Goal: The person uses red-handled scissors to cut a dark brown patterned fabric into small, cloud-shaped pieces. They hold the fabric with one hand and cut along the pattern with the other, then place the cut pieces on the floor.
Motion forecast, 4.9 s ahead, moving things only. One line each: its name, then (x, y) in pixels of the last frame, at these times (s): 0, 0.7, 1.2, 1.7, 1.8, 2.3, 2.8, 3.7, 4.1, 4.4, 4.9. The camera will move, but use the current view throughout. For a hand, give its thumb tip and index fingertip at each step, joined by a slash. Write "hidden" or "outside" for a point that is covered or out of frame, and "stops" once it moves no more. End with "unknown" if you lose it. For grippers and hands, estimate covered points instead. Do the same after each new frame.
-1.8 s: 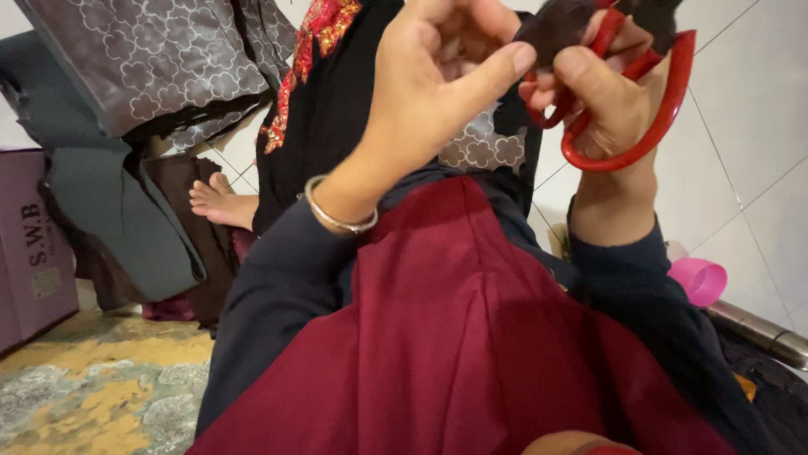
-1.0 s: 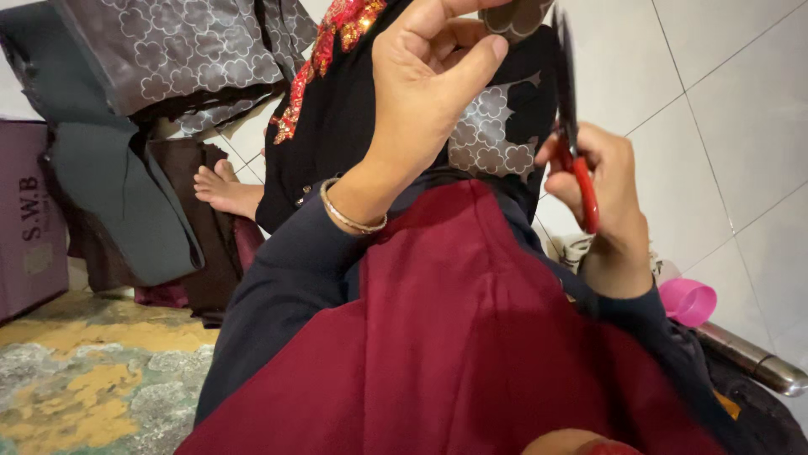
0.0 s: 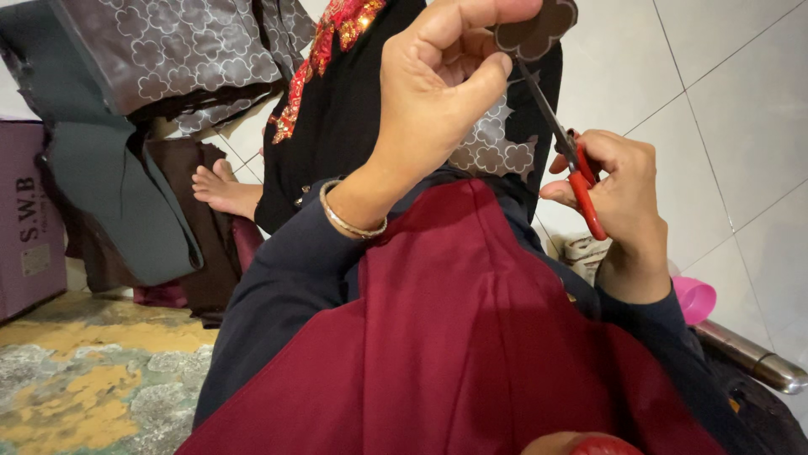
red-handled scissors: (568, 152) (570, 154) (575, 154) (577, 155) (577, 155) (581, 154) (583, 155) (660, 102) (659, 53) (686, 45) (692, 59)
small cloud-shaped brown fabric piece: (535, 28) (538, 32) (538, 31) (542, 33) (543, 33) (550, 36) (551, 37) (545, 14) (570, 30) (577, 40) (538, 76)
left hand: (505, 58)/(518, 20) (507, 59)/(525, 21) (507, 62)/(526, 21) (508, 65)/(526, 22) (510, 65)/(528, 23) (511, 67)/(534, 24) (514, 69)/(537, 23) (534, 68)/(523, 5) (540, 88)/(548, 38) (535, 75)/(528, 41) (527, 79)/(522, 56)
right hand: (535, 195)/(566, 168) (542, 200)/(580, 185) (544, 195)/(580, 182) (554, 200)/(577, 186) (554, 198)/(578, 186) (557, 196)/(585, 186) (557, 195)/(594, 188) (578, 127)/(603, 117) (561, 68)/(598, 69) (582, 65)/(614, 60) (596, 78)/(618, 66)

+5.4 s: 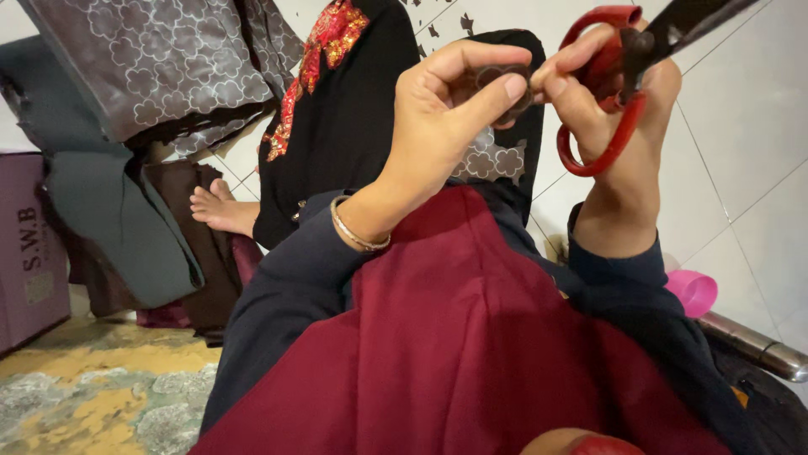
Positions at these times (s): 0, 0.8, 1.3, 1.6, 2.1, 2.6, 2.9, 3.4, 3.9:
red-handled scissors: (638, 51) (592, 36) (575, 24) (590, 13) (573, 21) (563, 32) (587, 18) (577, 27) (589, 19)
small cloud-shaped brown fabric piece: (505, 91) (497, 70) (501, 73) (490, 72) (481, 80) (476, 98) (479, 91) (502, 69) (506, 62)
left hand: (515, 83)/(520, 65) (479, 50)/(500, 44) (497, 66)/(504, 48) (486, 66)/(497, 41) (489, 73)/(488, 26) (490, 90)/(486, 15) (486, 81)/(487, 5) (495, 71)/(495, 11) (484, 58)/(492, 12)
right hand: (555, 81)/(568, 66) (512, 74)/(528, 57) (520, 57)/(523, 68) (537, 41)/(524, 60) (520, 54)/(514, 65) (516, 72)/(515, 84) (546, 31)/(535, 31) (519, 54)/(520, 68) (533, 35)/(532, 55)

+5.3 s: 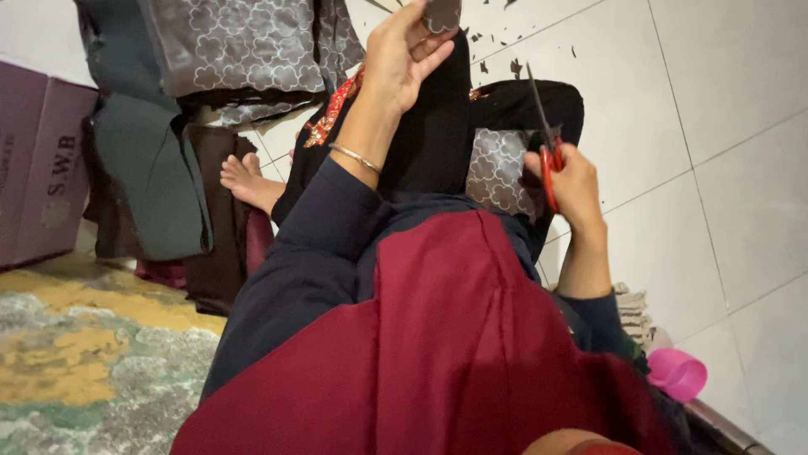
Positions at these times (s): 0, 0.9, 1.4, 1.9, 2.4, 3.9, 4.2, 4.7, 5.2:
red-handled scissors: (550, 142) (511, 169) (506, 178) (649, 133) outside outside stops
small cloud-shaped brown fabric piece: (441, 14) hidden hidden hidden outside outside stops
brown patterned fabric scrap: (501, 171) (501, 171) (487, 185) (581, 133) outside outside stops
right hand: (527, 155)/(547, 158) (502, 184)/(522, 181) (500, 188)/(508, 171) (584, 152)/(612, 149) (426, 14)/(444, 6) outside outside outside outside

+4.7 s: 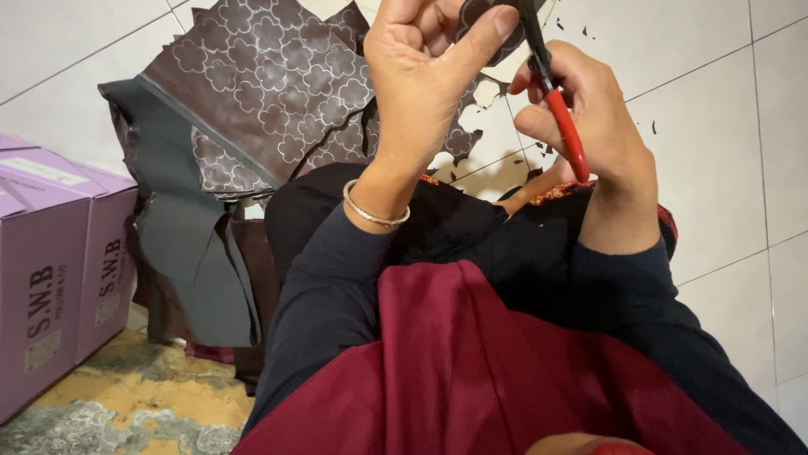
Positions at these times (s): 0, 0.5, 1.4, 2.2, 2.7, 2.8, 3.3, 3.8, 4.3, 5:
red-handled scissors: (543, 70) (540, 67) (539, 61) (545, 66) (599, 32) (609, 27) (556, 41) (539, 61) stops
small cloud-shaped brown fabric piece: (492, 25) (488, 24) (490, 20) (485, 29) (520, 42) (535, 33) (486, 22) stops
left hand: (498, 22)/(476, 13) (494, 19)/outside (494, 14)/(475, 1) (494, 16)/(480, 16) (528, 42)/(514, 5) (523, 37)/(518, 6) (481, 10)/outside (480, 8)/(473, 3) (482, 9)/(468, 13) (484, 12)/(475, 14)
right hand: (514, 122)/(523, 93) (520, 117)/(523, 97) (526, 114)/(520, 91) (532, 99)/(544, 106) (550, 62)/(549, 62) (556, 54)/(553, 61) (547, 84)/(527, 70) (538, 105)/(508, 81) (533, 111)/(504, 78) (553, 112)/(526, 110)

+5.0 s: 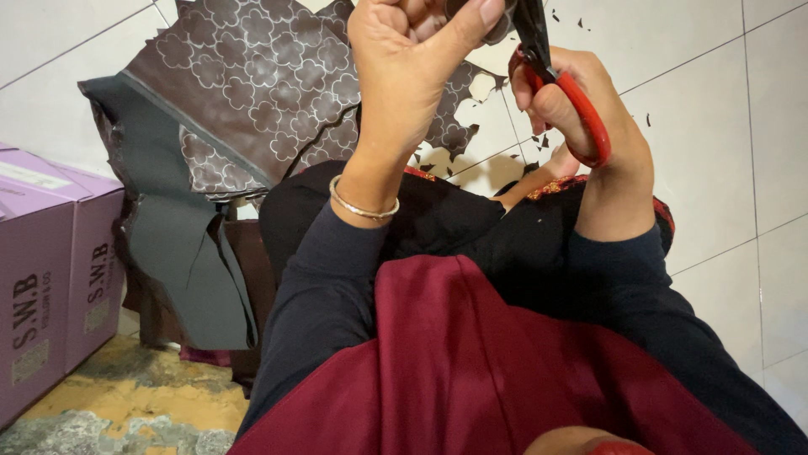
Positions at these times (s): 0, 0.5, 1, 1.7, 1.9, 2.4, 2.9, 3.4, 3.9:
red-handled scissors: (539, 61) (545, 70) (547, 74) (551, 77) (550, 75) (544, 68) (539, 68) (537, 63) (536, 60)
small cloud-shaped brown fabric piece: (484, 18) (479, 24) (477, 31) (473, 38) (472, 35) (475, 24) (471, 21) (469, 17) (470, 12)
left hand: (484, 5)/(475, 7) (484, 15)/(473, 5) (484, 24)/(476, 9) (481, 31)/(470, 23) (483, 26)/(470, 20) (480, 10)/(467, 16) (475, 8)/(461, 9) (473, 3)/outside outside/(462, 7)
right hand: (555, 107)/(524, 104) (553, 116)/(539, 109) (552, 116)/(553, 115) (546, 125)/(564, 117) (546, 120)/(567, 117) (544, 114)/(548, 111) (538, 109)/(545, 112) (531, 101)/(540, 106) (526, 94)/(538, 104)

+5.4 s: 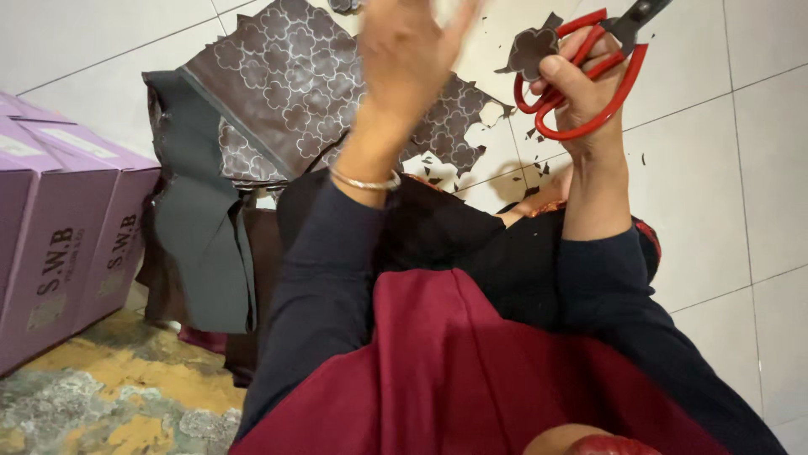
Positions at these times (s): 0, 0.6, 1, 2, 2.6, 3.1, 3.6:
red-handled scissors: (620, 34) (647, 25) (643, 20) (658, 29) (632, 44) (505, 83) (507, 74)
small cloud-shaped brown fabric piece: (534, 52) (557, 43) (556, 36) (573, 32) (555, 50) (426, 95) hidden
right hand: (547, 63)/(561, 66) (575, 51)/(585, 56) (572, 44)/(579, 51) (589, 41)/(597, 48) (571, 62)/(577, 60) (476, 111)/(492, 113) (489, 108)/(502, 106)

